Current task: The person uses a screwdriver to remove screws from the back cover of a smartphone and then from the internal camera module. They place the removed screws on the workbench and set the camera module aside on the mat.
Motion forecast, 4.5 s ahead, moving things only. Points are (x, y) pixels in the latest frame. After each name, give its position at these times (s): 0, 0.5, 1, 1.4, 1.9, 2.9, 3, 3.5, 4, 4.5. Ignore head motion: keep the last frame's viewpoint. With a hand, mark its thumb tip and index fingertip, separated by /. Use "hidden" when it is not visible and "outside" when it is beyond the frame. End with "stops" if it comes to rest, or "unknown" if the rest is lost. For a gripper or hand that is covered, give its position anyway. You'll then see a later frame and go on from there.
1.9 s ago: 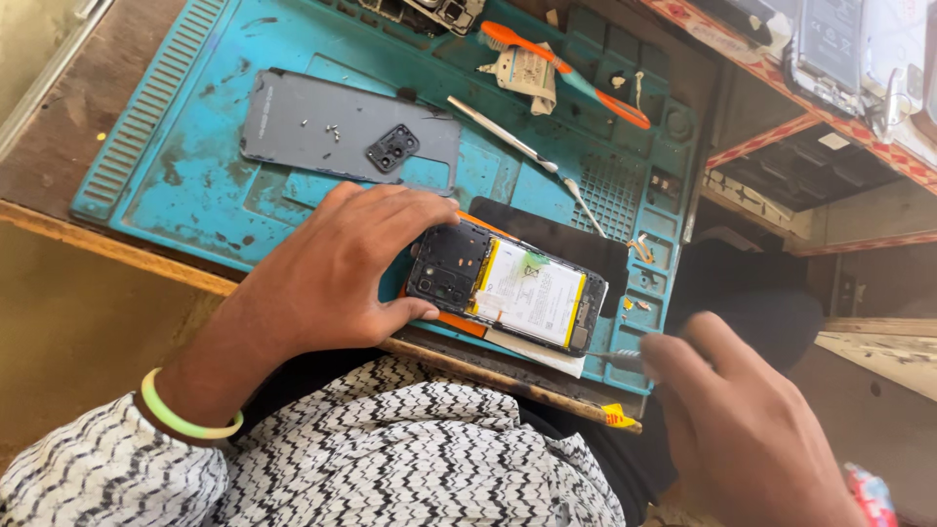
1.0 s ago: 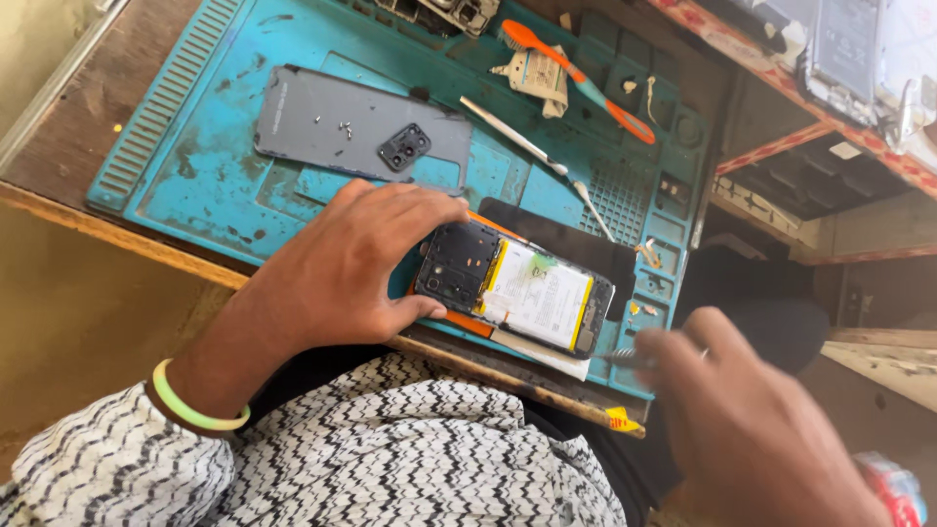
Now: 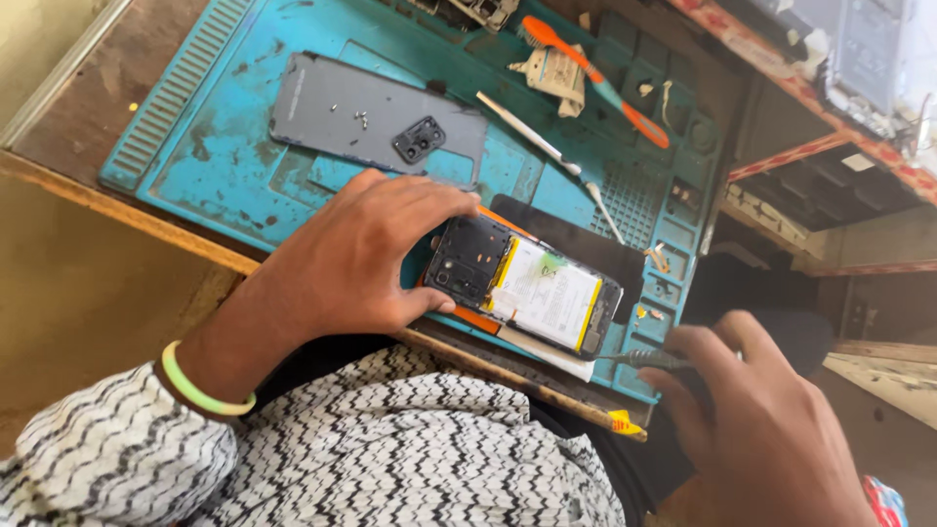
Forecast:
silver precision screwdriver: (654, 359) (643, 361) (693, 328) (600, 310) (611, 325) (665, 201) (636, 193) (474, 124) (452, 131) (530, 231)
black camera module cover: (419, 141) (419, 141) (419, 141) (419, 141) (419, 141) (419, 141) (419, 141) (419, 141) (422, 146) (494, 201)
opened smartphone with exposed battery: (524, 285) (521, 286) (523, 287) (521, 285) (526, 279) (523, 286) (512, 289) (500, 273) stops
left hand: (441, 306)/(469, 205) (439, 305)/(470, 205) (440, 307)/(471, 205) (442, 309)/(473, 204) (440, 303)/(474, 202) (442, 315)/(474, 213) (440, 318)/(471, 211) (424, 265)/(412, 259) (428, 247)/(402, 255) (417, 234)/(398, 236)
right hand: (653, 368)/(685, 361) (645, 363)/(682, 365) (652, 314)/(642, 314) (559, 325)/(573, 270) (577, 341)/(582, 278) (663, 175)/(606, 187) (614, 179)/(585, 177) (456, 122)/(432, 119) (439, 150)/(429, 107) (506, 215)/(515, 213)

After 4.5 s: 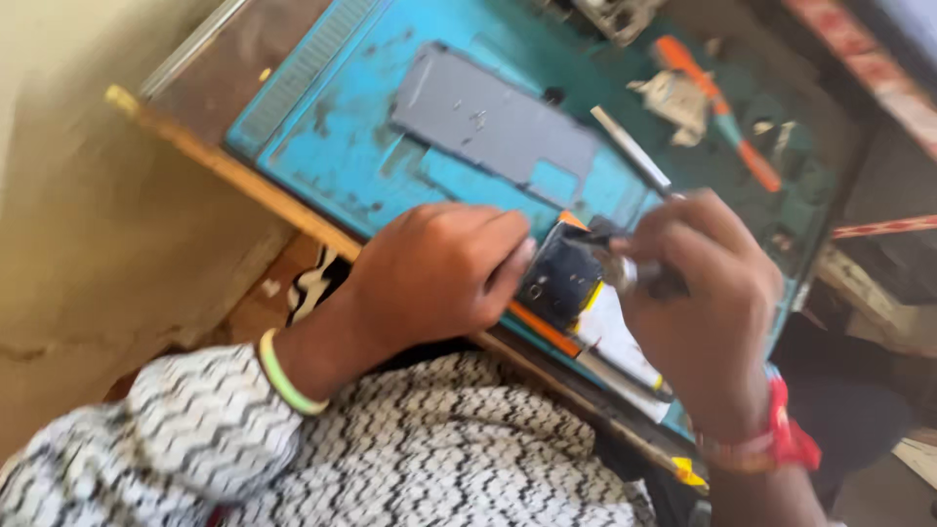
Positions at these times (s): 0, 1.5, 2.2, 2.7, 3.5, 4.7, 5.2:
silver precision screwdriver: (638, 274) (662, 268) (599, 320) (594, 372) (586, 352) (730, 244) (747, 249)
black camera module cover: (600, 234) (552, 290) (552, 300) (547, 300) (550, 299) (673, 232) (666, 235)
left hand: (521, 257)/(502, 254) (523, 259)/(520, 238) (530, 277)/(524, 247) (525, 307)/(534, 264) (516, 322)/(556, 252) (524, 274)/(532, 240) (522, 268)/(516, 254)
right hand: (612, 251)/(627, 253) (605, 273)/(605, 249) (570, 326)/(579, 285) (604, 368)/(574, 316) (569, 339)/(585, 281) (690, 241)/(699, 228) (705, 246)/(716, 230)

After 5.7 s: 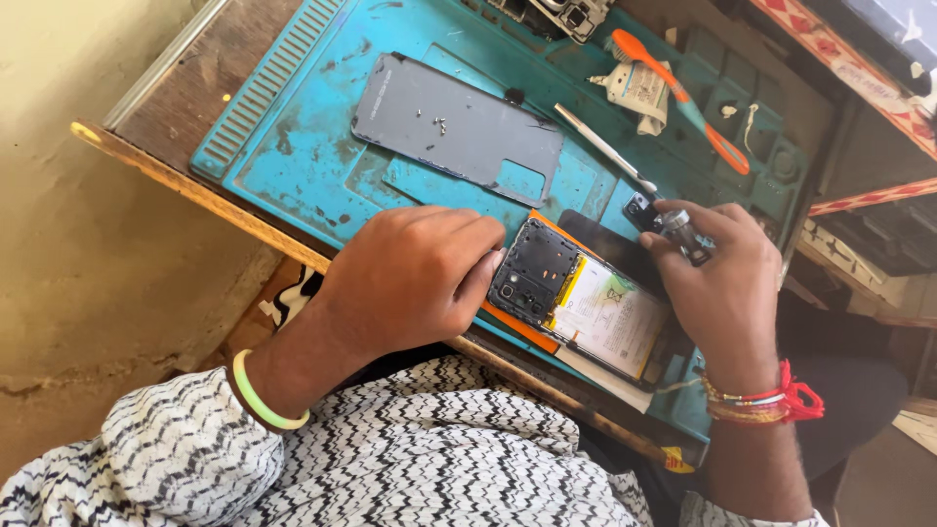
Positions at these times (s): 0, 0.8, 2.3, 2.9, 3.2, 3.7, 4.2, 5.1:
silver precision screwdriver: (682, 234) (655, 271) (573, 379) (578, 378) (585, 313) (575, 271) (572, 258) (571, 256)
black camera module cover: (641, 214) (579, 270) (532, 297) (534, 297) (531, 296) (532, 296) (524, 292) (526, 290)
left hand: (493, 263)/(482, 253) (494, 259)/(483, 249) (503, 295)/(510, 279) (508, 301)/(511, 278) (506, 301)/(507, 280) (498, 298)/(503, 279) (500, 308)/(500, 279) (502, 307)/(499, 277)
right hand: (649, 242)/(664, 209) (608, 285)/(618, 259) (560, 360)/(548, 297) (552, 336)/(555, 296) (554, 312)/(592, 323) (536, 305)/(583, 306) (547, 301)/(575, 292) (543, 294)/(569, 288)

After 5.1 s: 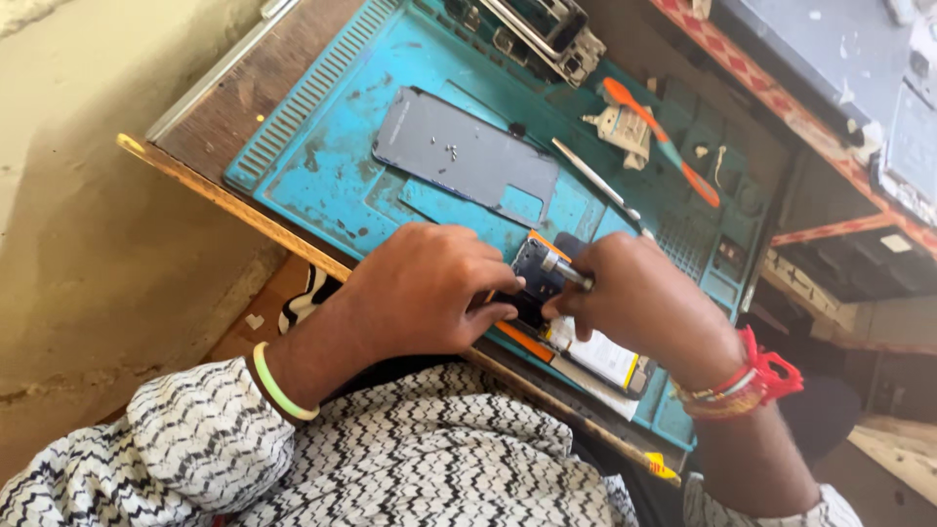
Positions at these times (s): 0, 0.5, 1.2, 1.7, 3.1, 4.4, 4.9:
silver precision screwdriver: (570, 274) (565, 273) (555, 275) (560, 348) (570, 268) (694, 276) (810, 324)
black camera module cover: (527, 305) (522, 305) (517, 304) (516, 331) (607, 340) stops
opened smartphone with exposed battery: (580, 325) (580, 325) (580, 325) (580, 325) (566, 314) (595, 322) (606, 323)
left hand: (507, 319)/(504, 291) (505, 314)/(502, 293) (498, 318)/(511, 285) (492, 333)/(517, 301) (499, 329)/(536, 227) (501, 337)/(543, 239) (496, 338)/(548, 237)
right hand: (544, 308)/(568, 304) (539, 313)/(573, 302) (530, 318)/(573, 307) (550, 353)/(564, 330) (547, 304)/(575, 295) (680, 286)/(703, 275) (743, 295)/(719, 318)

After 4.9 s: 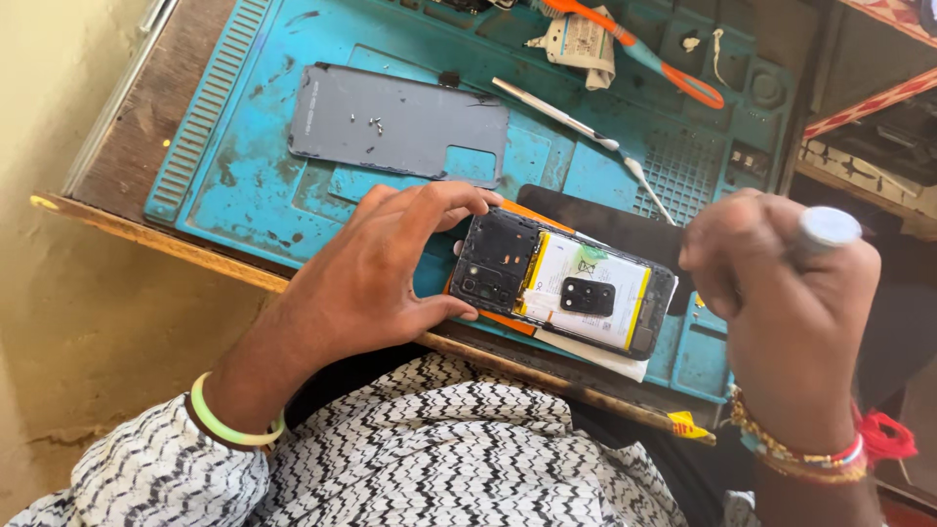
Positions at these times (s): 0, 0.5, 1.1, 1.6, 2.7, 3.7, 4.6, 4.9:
silver precision screwdriver: (802, 239) (679, 288) (624, 279) (630, 269) (616, 264) (603, 290) (536, 299) (558, 297)
opened smartphone with exposed battery: (562, 284) (554, 283) (553, 278) (557, 280) (553, 279) (550, 278) (530, 265) (529, 269)
right hand: (718, 219)/(696, 251) (716, 243)/(646, 275) (628, 264)/(593, 265) (649, 252)/(604, 264) (625, 245)/(585, 259) (599, 297)/(594, 280) (527, 308)/(534, 279) (542, 306)/(546, 272)

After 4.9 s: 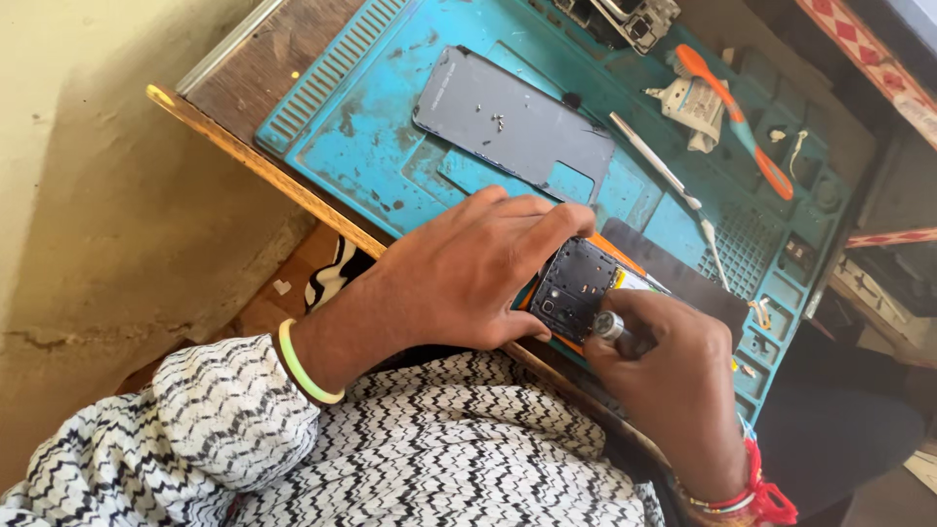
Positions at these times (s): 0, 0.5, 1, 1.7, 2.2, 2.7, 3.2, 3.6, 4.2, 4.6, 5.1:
silver precision screwdriver: (616, 331) (635, 327) (606, 325) (610, 321) (739, 334) (715, 333) (693, 327) (659, 320) stops
opened smartphone with exposed battery: (621, 300) (618, 309) (616, 301) (615, 305) (618, 312) (631, 317) (628, 318) (620, 318) stops
right hand: (597, 335)/(609, 304) (626, 338)/(627, 306) (598, 330)/(608, 309) (597, 330)/(612, 302) (707, 308)/(663, 325) (730, 320)/(695, 317) (685, 341)/(692, 314) (678, 333)/(656, 299) (667, 326)/(650, 294) stops

